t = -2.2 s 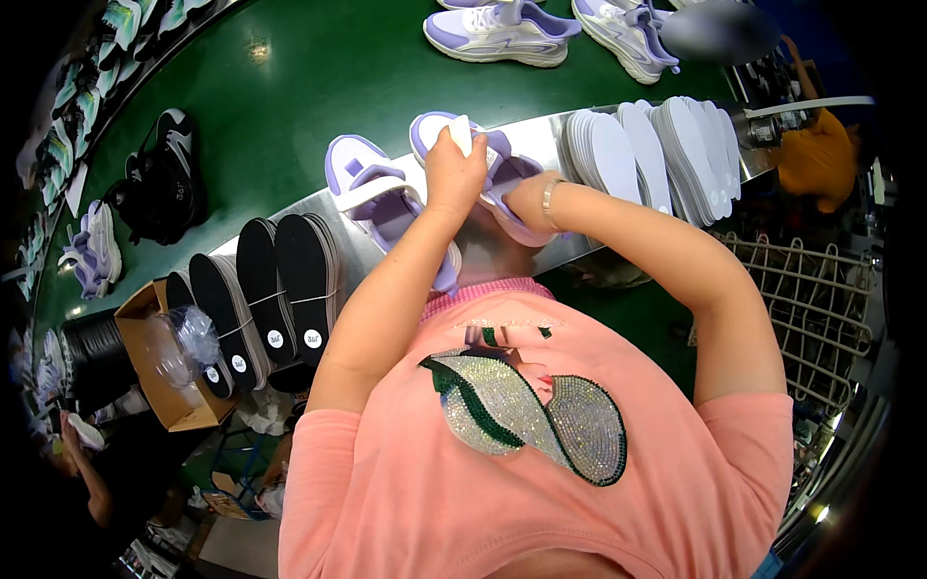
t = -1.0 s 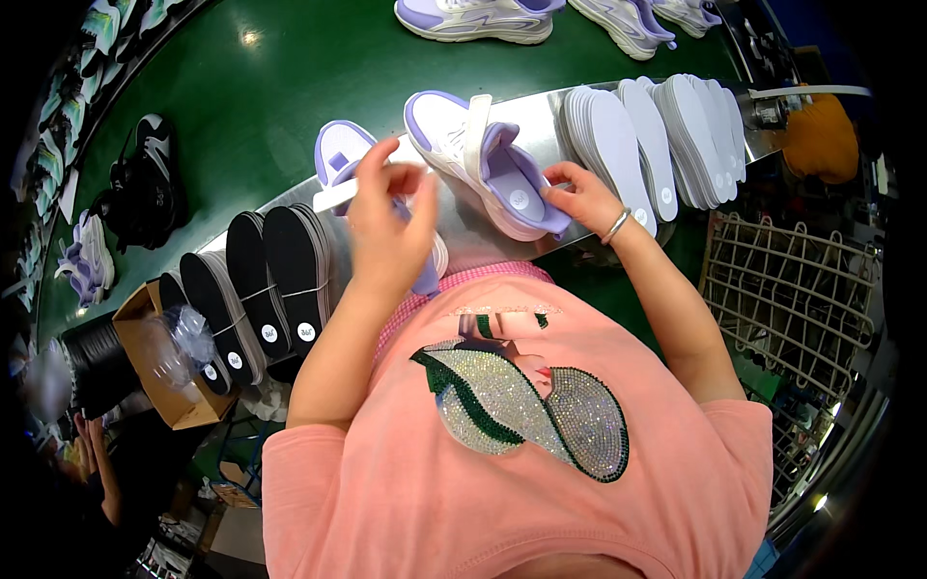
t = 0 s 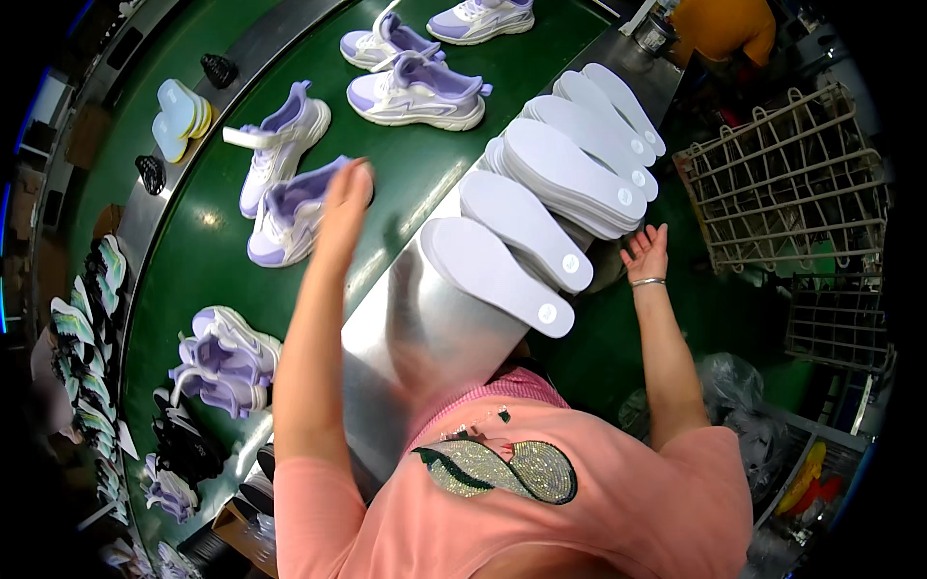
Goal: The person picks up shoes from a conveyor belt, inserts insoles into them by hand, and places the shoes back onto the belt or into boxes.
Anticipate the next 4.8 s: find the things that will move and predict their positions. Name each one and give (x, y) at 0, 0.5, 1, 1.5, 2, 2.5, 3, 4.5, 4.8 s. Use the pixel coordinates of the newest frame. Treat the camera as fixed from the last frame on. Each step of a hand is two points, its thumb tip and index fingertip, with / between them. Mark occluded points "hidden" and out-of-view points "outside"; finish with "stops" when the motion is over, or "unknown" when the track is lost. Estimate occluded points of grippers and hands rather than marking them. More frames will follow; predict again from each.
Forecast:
white and purple sneaker: (297, 217) (297, 217) (297, 217) (297, 217) (324, 332) (346, 385) (354, 375) (362, 373) (366, 383)
white and purple sneaker: (282, 146) (282, 146) (282, 146) (277, 160) (336, 288) (352, 408) stops
pale lavender insole: (500, 275) (500, 275) (500, 275) (500, 275) (495, 248) (496, 292) (367, 365) hidden (407, 368)
left hand: (360, 172)/(360, 168) (510, 106)/(505, 128) (462, 128)/(452, 117) (304, 143)/(299, 118) (363, 287)/(364, 284) (363, 386)/(338, 378) (344, 332)/(345, 333) (381, 357)/(354, 335) (385, 356)/(356, 330)
right hand: (665, 223)/(647, 225) (639, 224)/(618, 210) (666, 238)/(649, 233) (644, 217)/(638, 205) (510, 261)/(517, 232) (509, 266)/(516, 240) (409, 370)/(410, 360) (427, 350)/(417, 337) (459, 371)/(449, 353)

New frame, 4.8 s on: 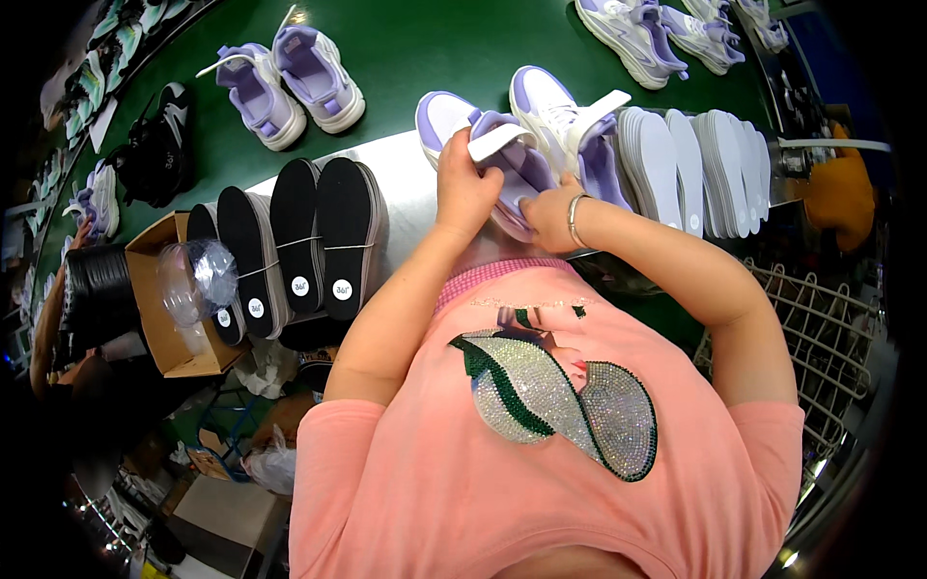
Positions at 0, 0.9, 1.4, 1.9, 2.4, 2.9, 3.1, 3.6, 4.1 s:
white and purple sneaker: (490, 162) (458, 157) stops
white and purple sneaker: (571, 136) (563, 157) (567, 160) (572, 165) (571, 166) (568, 164) (567, 165) (569, 166) (575, 166)
pale lavender insole: (514, 191) (478, 194) hidden hidden hidden hidden hidden hidden hidden
pale lavender insole: (687, 171) (687, 171) (683, 167) (697, 214) (617, 194) (594, 177) (588, 174) (596, 180) (604, 185)
left hand: (489, 170)/(479, 128) (441, 154)/(418, 103) (575, 147)/(564, 120) (587, 131)/(570, 118) (580, 137)/(563, 131) (584, 139)/(572, 129) stops
right hand: (540, 237)/(535, 217) (614, 206)/(615, 194) (675, 190)/(694, 183) (693, 206)/(686, 221) (635, 236)/(641, 216) (595, 201)/(597, 199) (594, 197)/(594, 195) (598, 200)/(593, 194) (629, 232)/(621, 224)

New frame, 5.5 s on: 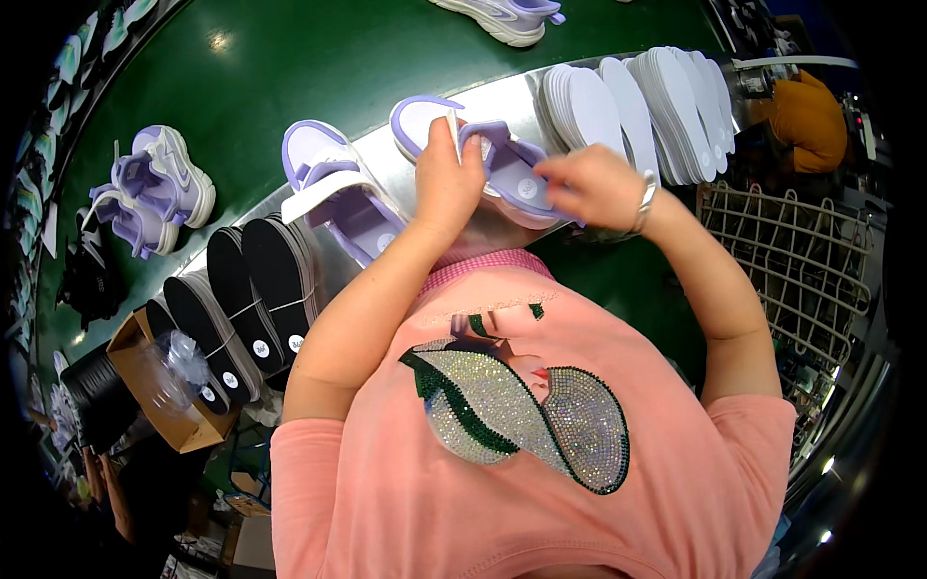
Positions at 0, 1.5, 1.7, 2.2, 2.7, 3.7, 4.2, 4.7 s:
white and purple sneaker: (481, 162) (290, 63) stops
white and purple sneaker: (500, 14) (500, 14) outside outside (451, 129) (466, 140) (471, 136) (480, 140)
white and purple sneaker: hidden outside outside outside (519, 62) (583, 101) stops
pale lavender insole: (595, 116) (595, 116) (595, 116) (595, 116) (595, 116) (627, 129) (630, 125) (521, 162)
left hand: (477, 138)/(461, 127) (351, 97)/(324, 71) (434, 162)/(419, 133) (442, 154)/(424, 130) (472, 151)/(421, 123) (449, 91)/(441, 100) (453, 93)/(446, 96) (477, 121)/(465, 101)
right hand: (556, 197)/(545, 181) (580, 84)/(590, 57) (515, 21)/(526, 12) (484, 9)/(488, 4) (521, 173)/(528, 166) (622, 149)/(637, 136) (621, 149)/(647, 127) (560, 195)/(564, 192)

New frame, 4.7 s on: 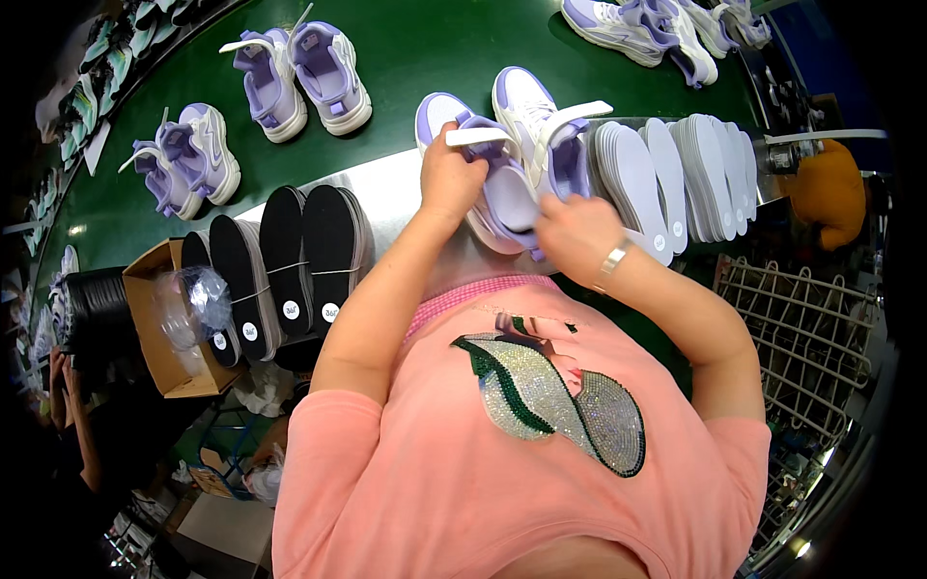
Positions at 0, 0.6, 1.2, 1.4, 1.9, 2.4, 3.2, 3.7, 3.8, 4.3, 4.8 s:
white and purple sneaker: (477, 174) (472, 177) (476, 175) (480, 174) (483, 173) (484, 181) (506, 163) (521, 143) stops
white and purple sneaker: (543, 140) (543, 140) (543, 140) (543, 140) (543, 140) (543, 140) (543, 140) (543, 140) (613, 131) (596, 150) (596, 165)
pale lavender insole: (666, 182) (666, 182) (666, 182) (666, 182) (666, 182) (666, 182) (666, 182) (675, 167) (673, 167) (675, 218) (649, 219)
left hand: (482, 157)/(475, 136) (481, 173)/(467, 145) (478, 181)/(469, 148) (481, 180)/(473, 147) (483, 179)/(466, 141) (475, 202)/(460, 164) (482, 181)/(471, 143) (562, 174)/(553, 118) (590, 151)/(572, 100) (574, 133)/(554, 138) (574, 154)/(560, 149)
right hand: (549, 236)/(555, 233) (545, 234)/(548, 224) (495, 215)/(476, 190) (480, 202)/(459, 170) (538, 246)/(531, 223) (553, 191)/(541, 161) (539, 248)/(528, 230) (675, 188)/(684, 179) (669, 200)/(684, 189) (670, 214)/(667, 228) (634, 229)/(628, 236)

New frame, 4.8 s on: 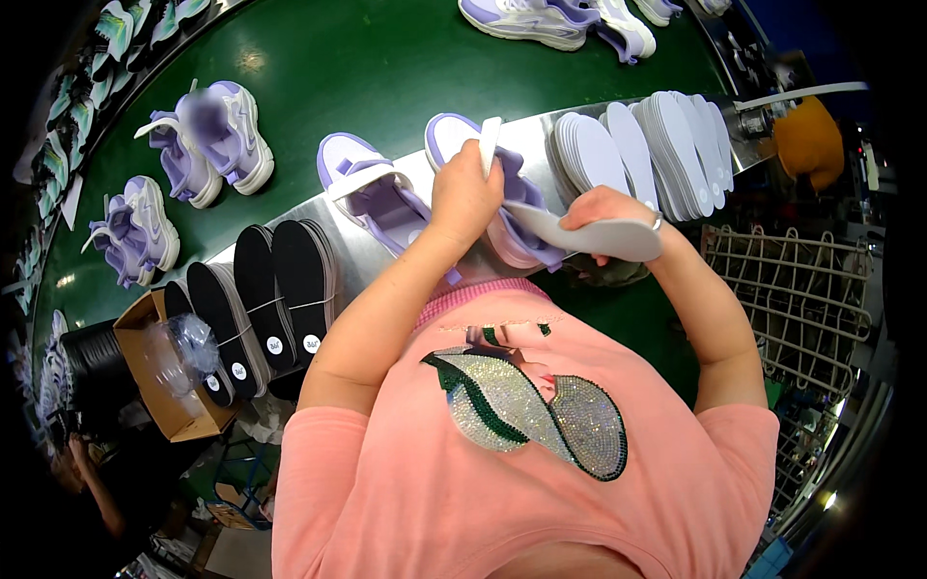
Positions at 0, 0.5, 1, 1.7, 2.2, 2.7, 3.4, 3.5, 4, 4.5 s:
white and purple sneaker: (380, 203) (380, 203) (380, 203) (380, 203) (380, 203) (380, 203) (388, 195) (388, 193) (292, 66) (268, 79)
white and purple sneaker: (492, 190) (493, 191) (495, 186) (499, 185) (499, 182) (506, 183) (491, 154) (473, 153) (363, 67) (337, 59)
white and purple sneaker: (527, 19) (527, 19) (527, 19) (527, 19) (527, 19) (527, 19) (527, 19) (527, 19) (527, 19) (501, 26)
pale lavender insole: (579, 232) (536, 212) (513, 198) (524, 200) (533, 201) (543, 205) hidden hidden hidden hidden
left hand: (496, 162)/(481, 159) (493, 166)/(478, 169) (502, 165)/(488, 166) (505, 163)/(490, 164) (499, 176)/(485, 171) (509, 164)/(495, 166) (499, 213)/(447, 159) (498, 204)/(446, 148) (340, 71)/(295, 33) (447, 178)/(432, 154)
right hand: (572, 237)/(566, 245) (560, 248)/(565, 231) (523, 223)/(531, 221) (529, 226)/(535, 223) (553, 237)/(543, 223) (561, 252)/(559, 243) (513, 240)/(526, 233) (496, 240)/(512, 236) (538, 107)/(533, 87) (553, 25)/(554, 8)

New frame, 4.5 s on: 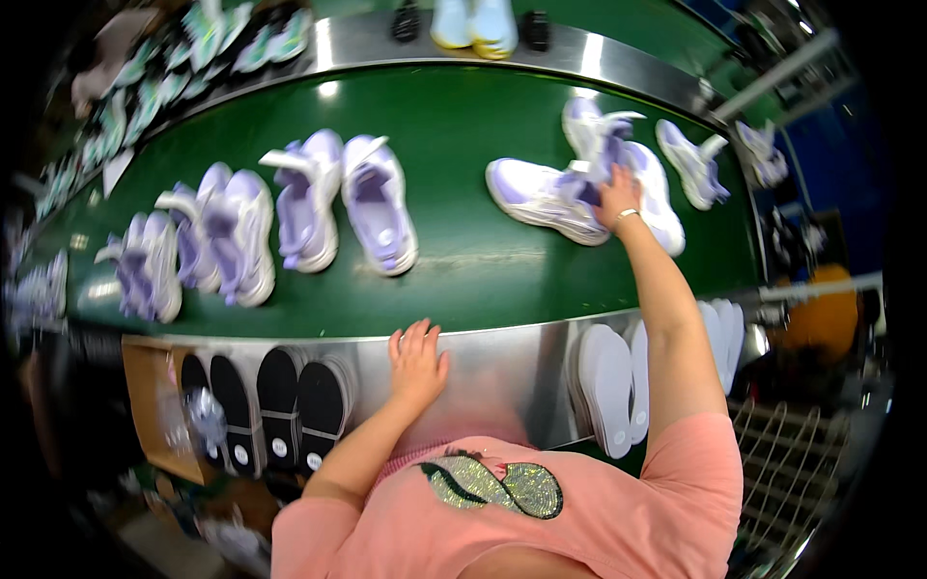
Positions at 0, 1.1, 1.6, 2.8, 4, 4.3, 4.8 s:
white and purple sneaker: (549, 200) (479, 357) (469, 361) (478, 362) (484, 359) stops
white and purple sneaker: (595, 139) (554, 436) stops
pale lavender insole: (608, 389) (616, 373) (619, 368) (544, 411) hidden hidden hidden
left hand: (446, 354)/(439, 328) (485, 342)/(478, 325) (474, 342)/(463, 333) (482, 370)/(483, 341) (486, 374)/(482, 336) stops
right hand: (600, 208)/(608, 188) (584, 401)/(594, 389) (613, 387)/(632, 379) (519, 423)/(522, 415) (501, 405)/(487, 374) (504, 404)/(481, 363) (514, 419)/(507, 392)

